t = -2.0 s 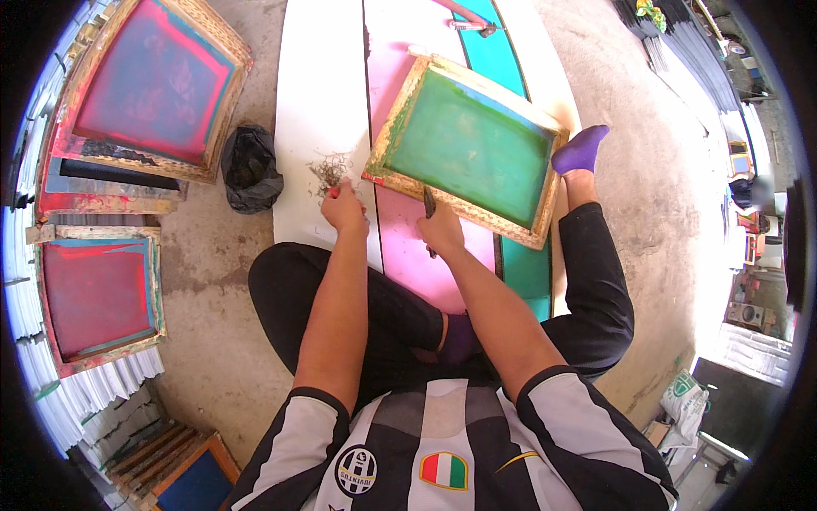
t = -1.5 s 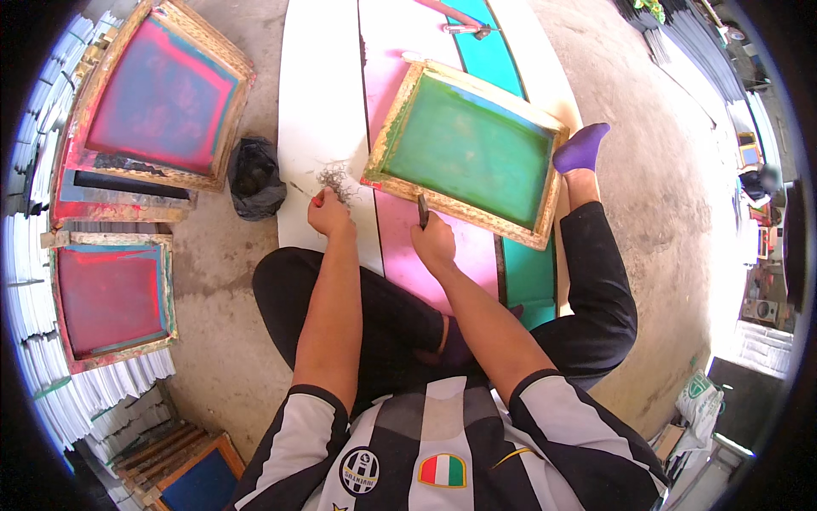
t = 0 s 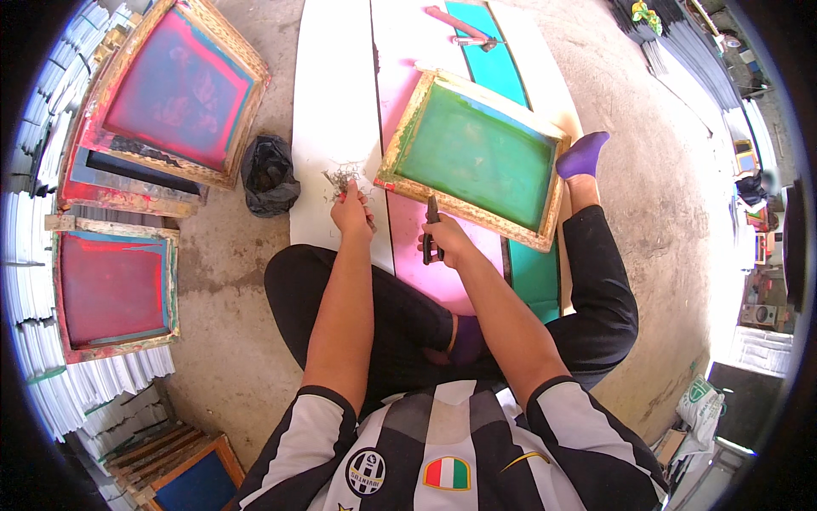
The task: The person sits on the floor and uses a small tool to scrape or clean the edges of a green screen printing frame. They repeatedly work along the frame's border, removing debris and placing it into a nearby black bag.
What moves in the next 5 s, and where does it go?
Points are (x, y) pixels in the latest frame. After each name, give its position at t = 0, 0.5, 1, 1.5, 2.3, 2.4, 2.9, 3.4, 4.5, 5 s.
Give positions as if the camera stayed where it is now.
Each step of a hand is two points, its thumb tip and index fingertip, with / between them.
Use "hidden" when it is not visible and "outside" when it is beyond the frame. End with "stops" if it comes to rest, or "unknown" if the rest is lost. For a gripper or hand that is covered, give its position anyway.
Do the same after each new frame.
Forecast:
black pliers: (433, 230) (431, 224) (435, 224) (433, 222) (428, 223) (426, 227) (413, 231) (431, 221) (439, 219) (442, 215)
red-handled screwdriver: (342, 195) (349, 194) (354, 194) (357, 194) (368, 194) (375, 199) (365, 198) (347, 199) (354, 198) (359, 195)
left hand: (350, 179)/(357, 194) (357, 178)/(367, 192) (361, 179)/(372, 191) (364, 178)/(375, 191) (378, 184)/(386, 199) (389, 190)/(392, 205) (382, 190)/(382, 200) (358, 183)/(360, 194) (365, 183)/(370, 193) (370, 182)/(375, 191)
right hand: (422, 225)/(424, 219) (425, 221)/(425, 221) (433, 223)/(431, 230) (430, 220)/(429, 228) (421, 229)/(423, 229) (417, 232)/(419, 231) (406, 231)/(406, 233) (429, 222)/(428, 228) (437, 225)/(439, 224) (445, 221)/(445, 228)

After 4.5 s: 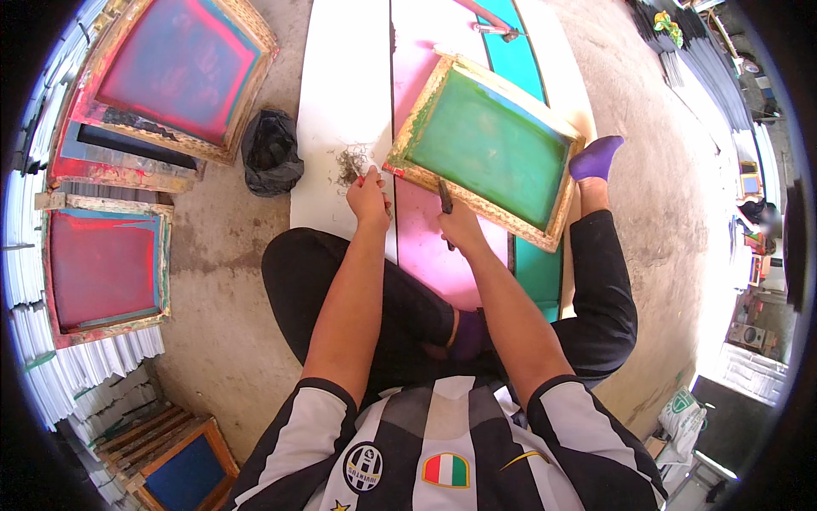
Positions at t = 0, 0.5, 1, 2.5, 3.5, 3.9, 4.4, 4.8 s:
black pliers: (447, 210) (451, 206) (449, 204) (450, 207) (419, 215) (438, 215) (450, 210) (440, 208)
red-handled screwdriver: (360, 181) (366, 178) (371, 176) (374, 179) (387, 185) (343, 184) (353, 179) (359, 179)
left hand: (373, 167)/(377, 177) (378, 166)/(383, 176) (383, 162)/(388, 175) (388, 166)/(394, 177) (408, 184)/(406, 192) (355, 166)/(360, 178) (364, 161)/(369, 174) (371, 161)/(377, 174)
right hand: (445, 216)/(447, 215) (453, 213)/(452, 220) (442, 212)/(451, 212) (444, 210)/(447, 212) (417, 225)/(417, 220) (428, 212)/(430, 209) (439, 206)/(442, 209) (435, 210)/(437, 213)

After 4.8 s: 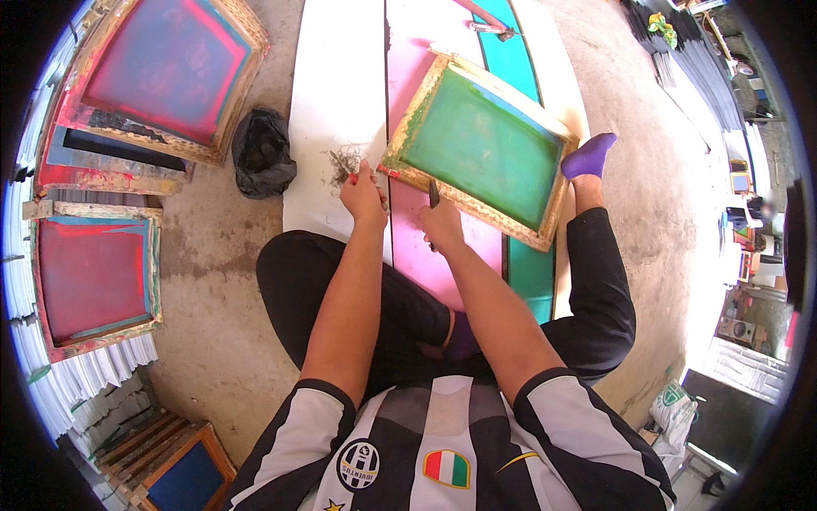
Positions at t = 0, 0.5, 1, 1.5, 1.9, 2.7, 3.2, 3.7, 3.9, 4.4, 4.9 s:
black pliers: (434, 208) (422, 211) (417, 221) (438, 210) (435, 208) (412, 217) (426, 209) (424, 207) (423, 201) (400, 209) (426, 212)
red-handled screwdriver: (352, 179) (380, 184) (368, 182) (333, 185) (355, 182) (370, 182) (334, 184) (338, 183) (339, 183) (375, 182) (332, 185)
left hand: (365, 161)/(371, 173) (395, 176)/(395, 189) (386, 176)/(384, 185) (345, 166)/(350, 179) (366, 166)/(369, 178) (390, 179)/(387, 187) (348, 170)/(351, 180) (346, 168)/(353, 179) (350, 166)/(356, 177) (393, 184)/(390, 193) (345, 165)/(349, 179)
right hand: (430, 210)/(431, 213) (418, 213)/(424, 212) (412, 220)/(412, 219) (429, 206)/(431, 208) (430, 205)/(430, 216) (404, 213)/(406, 220) (416, 198)/(415, 203) (416, 202)/(415, 208) (417, 200)/(422, 207) (396, 217)/(399, 223) (417, 204)/(416, 209)

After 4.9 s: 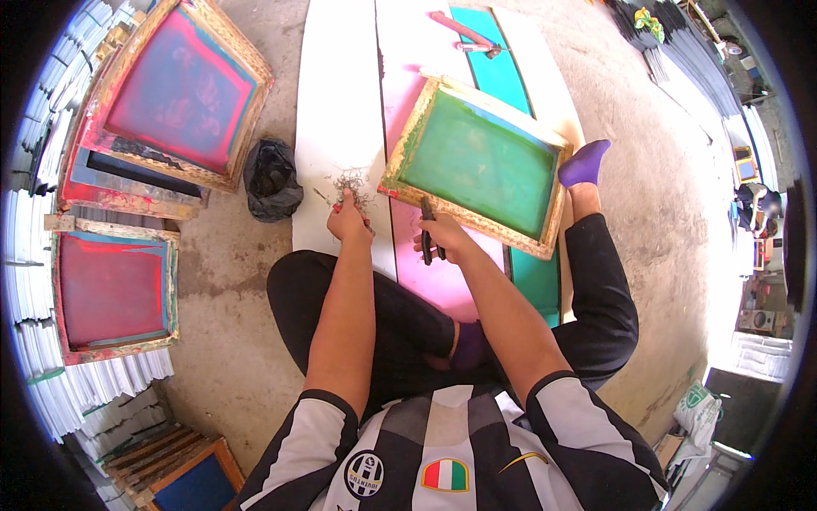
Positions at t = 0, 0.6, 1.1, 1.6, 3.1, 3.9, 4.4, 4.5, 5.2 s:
black pliers: (428, 229) (427, 226) (421, 216) (387, 235) (392, 262) stops
red-handled screwdriver: (337, 208) (348, 205) (348, 209) (353, 200) (348, 188) stops
left hand: (348, 189)/(353, 202) (356, 190)/(362, 201) (363, 195)/(367, 205) (372, 199)/(368, 205) (359, 187)/(351, 200) stops
right hand: (417, 222)/(418, 227) (419, 222)/(418, 226) (415, 218)/(421, 222) (382, 243)/(390, 239) (383, 218)/(383, 212) (425, 229)/(419, 213) (417, 237)/(419, 228) (417, 236)/(418, 229) (407, 229)/(412, 224)

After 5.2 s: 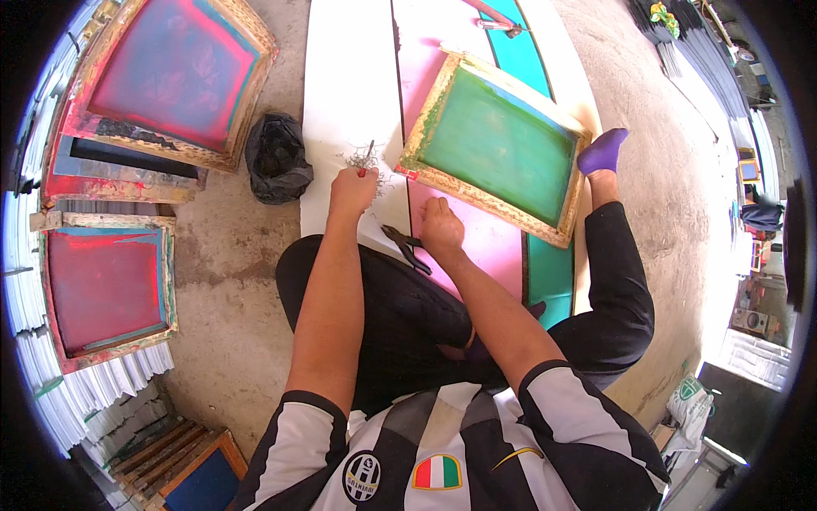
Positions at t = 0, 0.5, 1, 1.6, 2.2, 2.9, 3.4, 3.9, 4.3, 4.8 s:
black pliers: (407, 245) (407, 245) (400, 247) (443, 218) (442, 213) (446, 213) (448, 208) (444, 209) (441, 209) (433, 213)
red-handled screwdriver: (361, 171) (353, 171) (372, 171) (389, 173) (395, 171) (401, 170) (402, 169) (403, 169) (404, 171) (405, 175)
left hand: (374, 170)/(369, 186) (363, 172)/(361, 181) (379, 174)/(372, 181) (395, 175)/(387, 185) (407, 170)/(397, 178) (410, 171)/(402, 179) (412, 171)/(404, 178) (412, 172)/(405, 179) (413, 172)/(405, 179) (419, 176)/(413, 188)
right hand: (422, 212)/(427, 207) (380, 196)/(382, 192) (402, 259)/(412, 237) (435, 210)/(432, 205) (436, 205)/(434, 202) (437, 204)/(438, 211) (440, 208)/(443, 212) (432, 210)/(436, 206) (436, 211)/(435, 214) (424, 219)/(425, 220)

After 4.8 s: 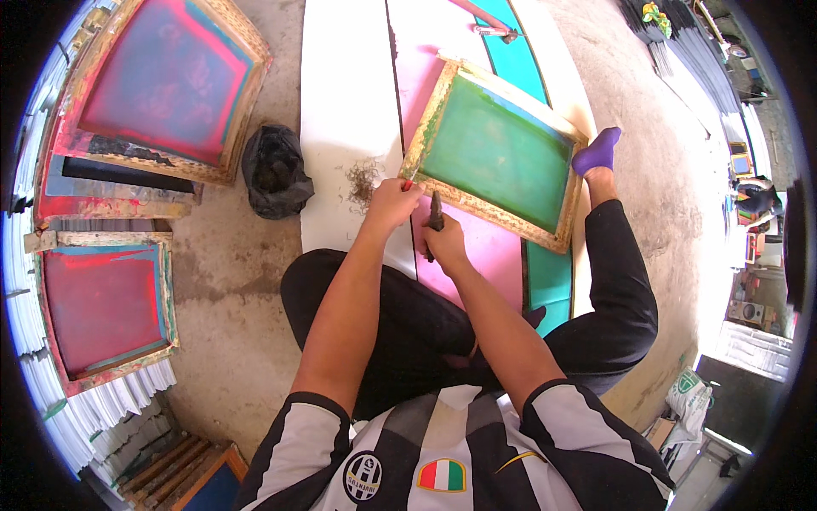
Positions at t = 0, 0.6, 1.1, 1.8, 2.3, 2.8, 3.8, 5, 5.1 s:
black pliers: (434, 222) (441, 223) (453, 218) (446, 217) (435, 219) (429, 223) (439, 212) (389, 221) (388, 221)
red-handled screwdriver: (406, 185) (365, 172) (370, 169) (375, 168) (391, 180) (364, 175) (357, 174) (354, 180) (351, 180)
left hand: (420, 187)/(414, 198) (383, 171)/(378, 184) (386, 167)/(380, 181) (391, 168)/(385, 181) (407, 182)/(401, 194) (382, 174)/(380, 183) (376, 170)/(367, 180) (372, 175)/(370, 185) (368, 174)/(366, 184)
right hand: (425, 229)/(426, 229) (431, 210)/(430, 219) (442, 211)/(446, 220) (440, 218)/(443, 226) (427, 224)/(427, 226) (417, 221)/(418, 224) (432, 214)/(433, 221) (374, 221)/(375, 221) (375, 220)/(377, 220)

